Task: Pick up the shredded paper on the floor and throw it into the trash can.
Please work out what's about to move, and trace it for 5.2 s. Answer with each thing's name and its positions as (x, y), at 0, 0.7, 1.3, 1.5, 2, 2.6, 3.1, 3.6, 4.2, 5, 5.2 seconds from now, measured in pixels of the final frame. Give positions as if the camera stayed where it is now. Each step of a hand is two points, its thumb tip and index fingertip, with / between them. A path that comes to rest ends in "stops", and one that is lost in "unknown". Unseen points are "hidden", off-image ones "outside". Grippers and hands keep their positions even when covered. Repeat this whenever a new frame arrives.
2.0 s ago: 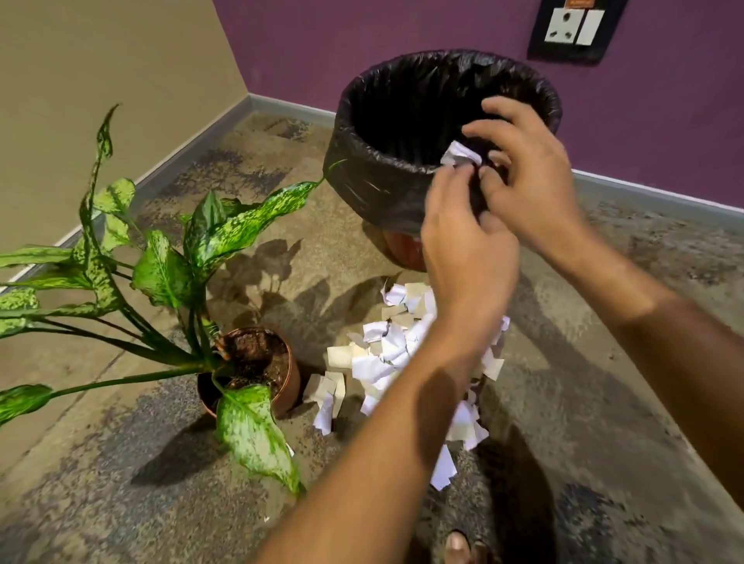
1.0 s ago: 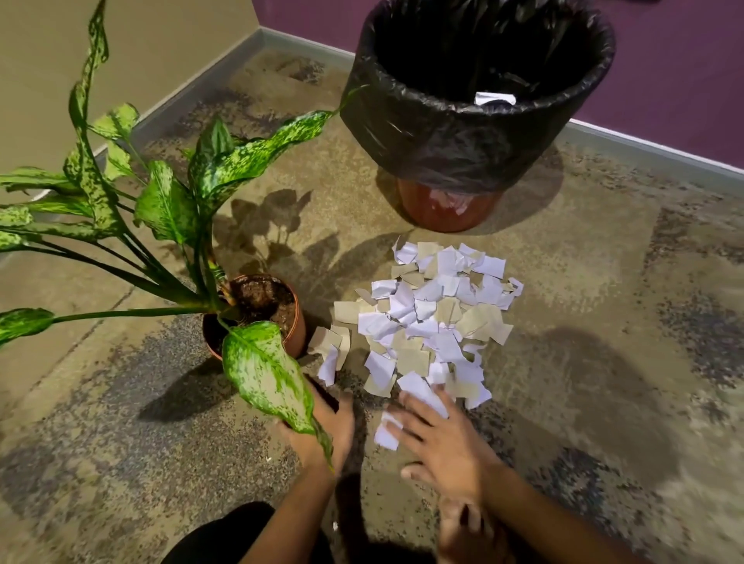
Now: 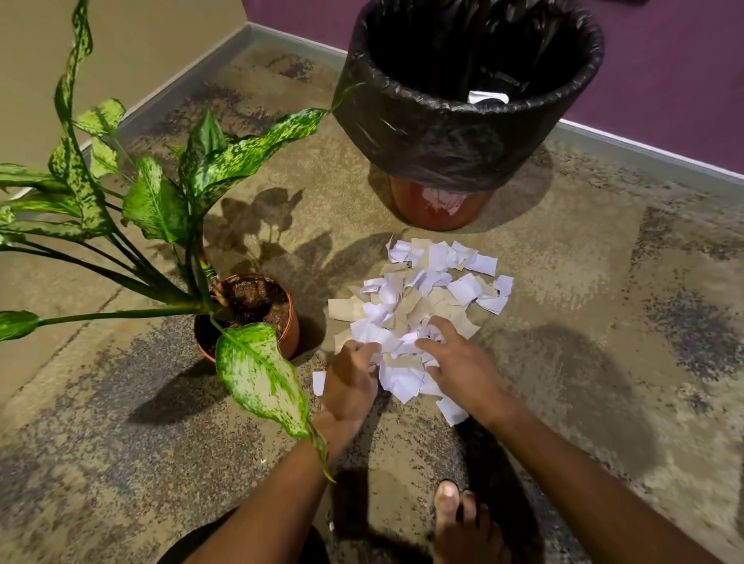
pile of torn paper scraps: (418, 320) (427, 310) (457, 304) (457, 304) (457, 304) (457, 304) (416, 311) (410, 319) (437, 316) stops
bunch of white paper scraps: hidden (466, 296) (508, 62) (491, 90) hidden hidden hidden hidden hidden hidden hidden
bunch of white and beige paper scraps: hidden (394, 310) (409, 282) (418, 271) (474, 118) hidden hidden hidden hidden hidden hidden
bunch of white and beige paper scraps: hidden hidden hidden hidden hidden hidden hidden (435, 338) (499, 318) (536, 1) (496, 74)
bunch of white paper scraps: hidden hidden hidden hidden hidden hidden hidden (376, 347) (407, 321) (469, 22) (462, 9)
left hand: (366, 365)/(374, 345) (375, 318)/(397, 292) (391, 298)/(409, 271) (396, 282)/(413, 254) (446, 125)/(460, 79) (469, 142)/(467, 70) (432, 363)/(366, 312) (372, 357)/(379, 337) (405, 318)/(400, 339) (449, 41)/(451, 66) (441, 33)/(449, 44)
right hand: (433, 367)/(419, 345) (471, 317)/(454, 313) (530, 71)/(506, 58) (517, 73)/(493, 54) (569, 91)/(553, 41) (518, 290)/(520, 261) (422, 355)/(423, 289) (464, 360)/(438, 351) (501, 316)/(481, 306) outside (476, 23)/outside

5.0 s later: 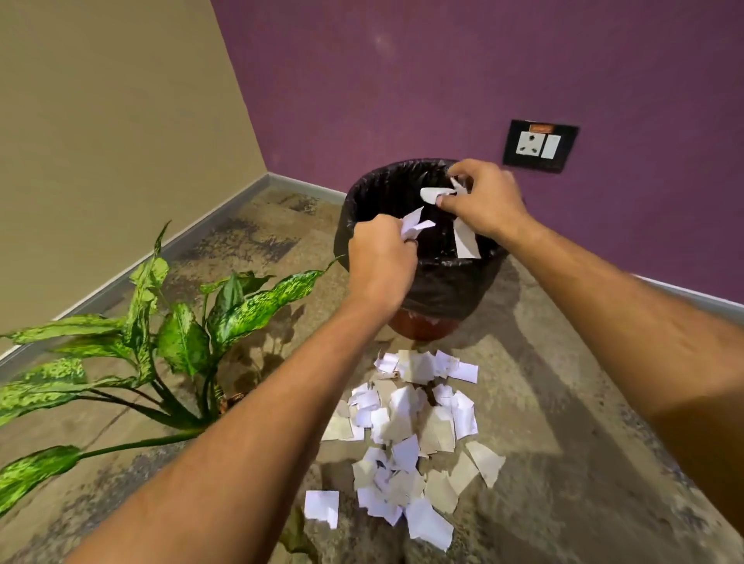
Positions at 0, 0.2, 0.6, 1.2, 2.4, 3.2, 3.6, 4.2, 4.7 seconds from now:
pile of torn paper scraps: (407, 436) (407, 436) (407, 436) (405, 436) (385, 432) (421, 448) stops
bunch of white and beige paper scraps: (457, 212) (439, 250) hidden hidden hidden hidden hidden hidden hidden
bunch of white and beige paper scraps: hidden hidden hidden hidden (405, 425) (450, 361) (440, 217) hidden hidden
bunch of white and beige paper scraps: hidden hidden hidden hidden (373, 465) (406, 364) (406, 342) (435, 247) hidden
left hand: (403, 233)/(405, 248) (399, 224)/(404, 234) (440, 264)/(426, 220) (419, 508)/(351, 459) (371, 475)/(371, 463) (398, 379)/(402, 372) (399, 360)/(405, 353) (419, 261)/(425, 258) (449, 314)/(451, 292)
right hand: (438, 198)/(447, 176) (425, 211)/(442, 179) (460, 236)/(452, 221) (458, 481)/(468, 411) (421, 442)/(397, 420) (451, 347)/(440, 325) (446, 211)/(440, 192) (475, 288)/(466, 275) (483, 423)/(478, 408)

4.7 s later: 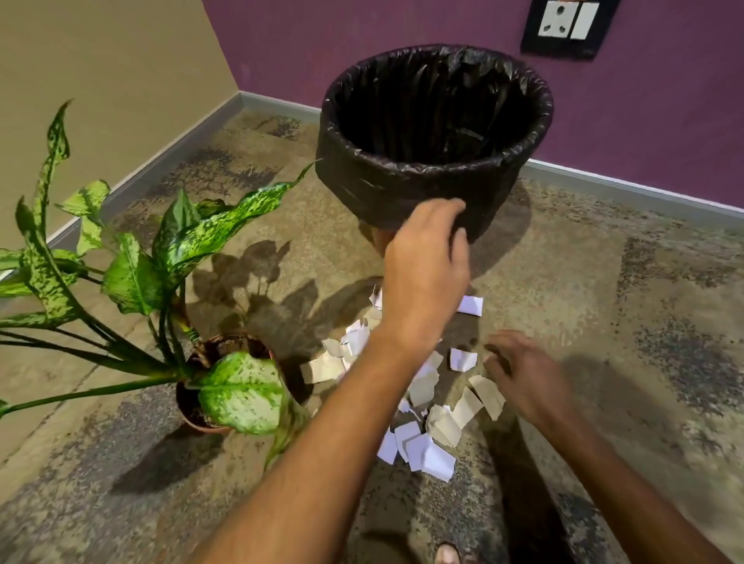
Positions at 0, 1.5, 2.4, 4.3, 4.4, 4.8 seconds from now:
pile of torn paper scraps: (424, 390) (387, 352) (387, 342) (387, 342) (387, 342) (386, 350)
bunch of beige paper scraps: hidden (402, 415) (454, 141) hidden hidden hidden
bunch of white paper scraps: hidden (377, 426) (400, 386) hidden hidden hidden
left hand: (457, 229)/(459, 202) (377, 434)/(364, 390) (392, 393)/(400, 388) unknown
right hand: (490, 357)/(485, 342) (430, 425)/(400, 404) (462, 148)/(451, 135) unknown

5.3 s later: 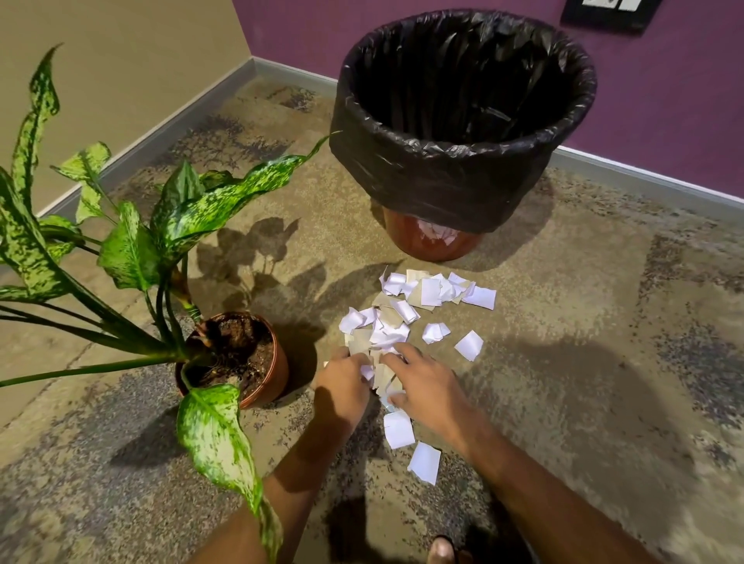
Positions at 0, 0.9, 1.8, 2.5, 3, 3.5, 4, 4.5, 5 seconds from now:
pile of torn paper scraps: (393, 326) (397, 332) (397, 332) (397, 332) (401, 327) (408, 307) stops
bunch of white and beige paper scraps: (389, 372) (446, 277) hidden hidden hidden hidden hidden hidden hidden
bunch of white paper scraps: (365, 372) (375, 378) (452, 197) hidden hidden hidden hidden hidden hidden
bunch of white and beige paper scraps: hidden hidden hidden hidden hidden (402, 374) (436, 323) (486, 79) hidden
bunch of white paper scraps: hidden hidden hidden hidden hidden (386, 392) (395, 337) (427, 238) (459, 77)
left hand: (359, 374)/(369, 362) (368, 381)/(365, 384) (456, 185)/(453, 185) (469, 295)/(458, 240) (400, 444)/(365, 346) (383, 392)/(386, 362) (402, 332)/(407, 328) (420, 243)/(437, 237) (424, 96)/(452, 60)
right hand: (393, 399)/(383, 357) (454, 282)/(453, 283) (513, 129)/(531, 86) (436, 456)/(435, 388) (414, 432)/(413, 352) (401, 396)/(392, 366) (446, 325)/(450, 312) (491, 101)/(506, 84) (517, 193)/(526, 140)

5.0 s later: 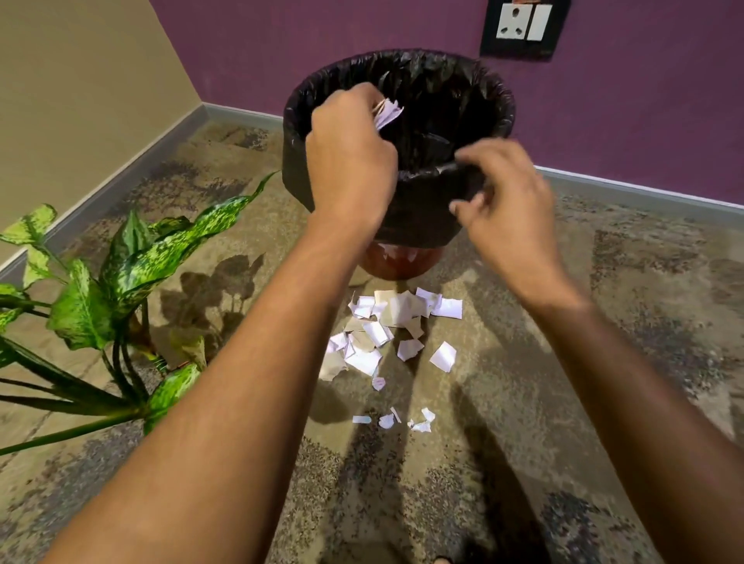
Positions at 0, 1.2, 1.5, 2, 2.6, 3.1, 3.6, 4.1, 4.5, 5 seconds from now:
bunch of small white paper bits: (432, 386) (411, 403) (393, 412) (410, 406) (410, 406) (408, 401) (385, 413) (430, 405) (406, 440) (450, 293)
bunch of small white paper bits: hidden hidden hidden hidden hidden (361, 420) (367, 413) (371, 415) (371, 412) (402, 284)
left hand: (358, 132)/(378, 98) (385, 443)/(325, 379) (370, 459)/(335, 411) (343, 447)/(331, 403) (344, 450)/(332, 403) (350, 435)/(353, 400) (358, 410)/(381, 368) (356, 407)/(375, 407) (362, 407)/(374, 402) (389, 283)/(400, 268)
right hand: (457, 209)/(457, 162) (396, 437)/(406, 361) (374, 427)/(386, 365) outside outside (407, 433)/(401, 396) (383, 433)/(377, 406) (427, 406)/(423, 410) (408, 440)/(400, 428) (439, 286)/(430, 278)

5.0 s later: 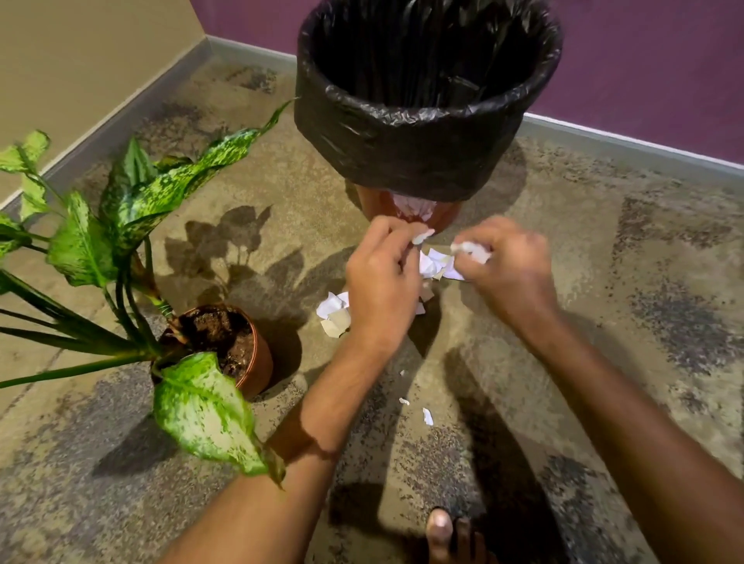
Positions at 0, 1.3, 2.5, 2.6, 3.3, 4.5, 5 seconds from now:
pile of torn paper scraps: (424, 273) (424, 273) (371, 290) (379, 280) (420, 266) stops
bunch of white paper scraps: hidden hidden hidden hidden (349, 304) (418, 124) (419, 102)
left hand: (408, 235)/(420, 219) (389, 366)/(379, 342) (377, 340)/(333, 279) (375, 339)/(335, 278) (354, 326)/(352, 304) (423, 128)/(400, 84) (440, 186)/(409, 127)
right hand: (460, 242)/(451, 233) (435, 420)/(394, 399) (393, 281)/(380, 254) (392, 314)/(377, 273) (392, 313)/(372, 302) (491, 104)/(448, 62) (471, 266)/(458, 242)

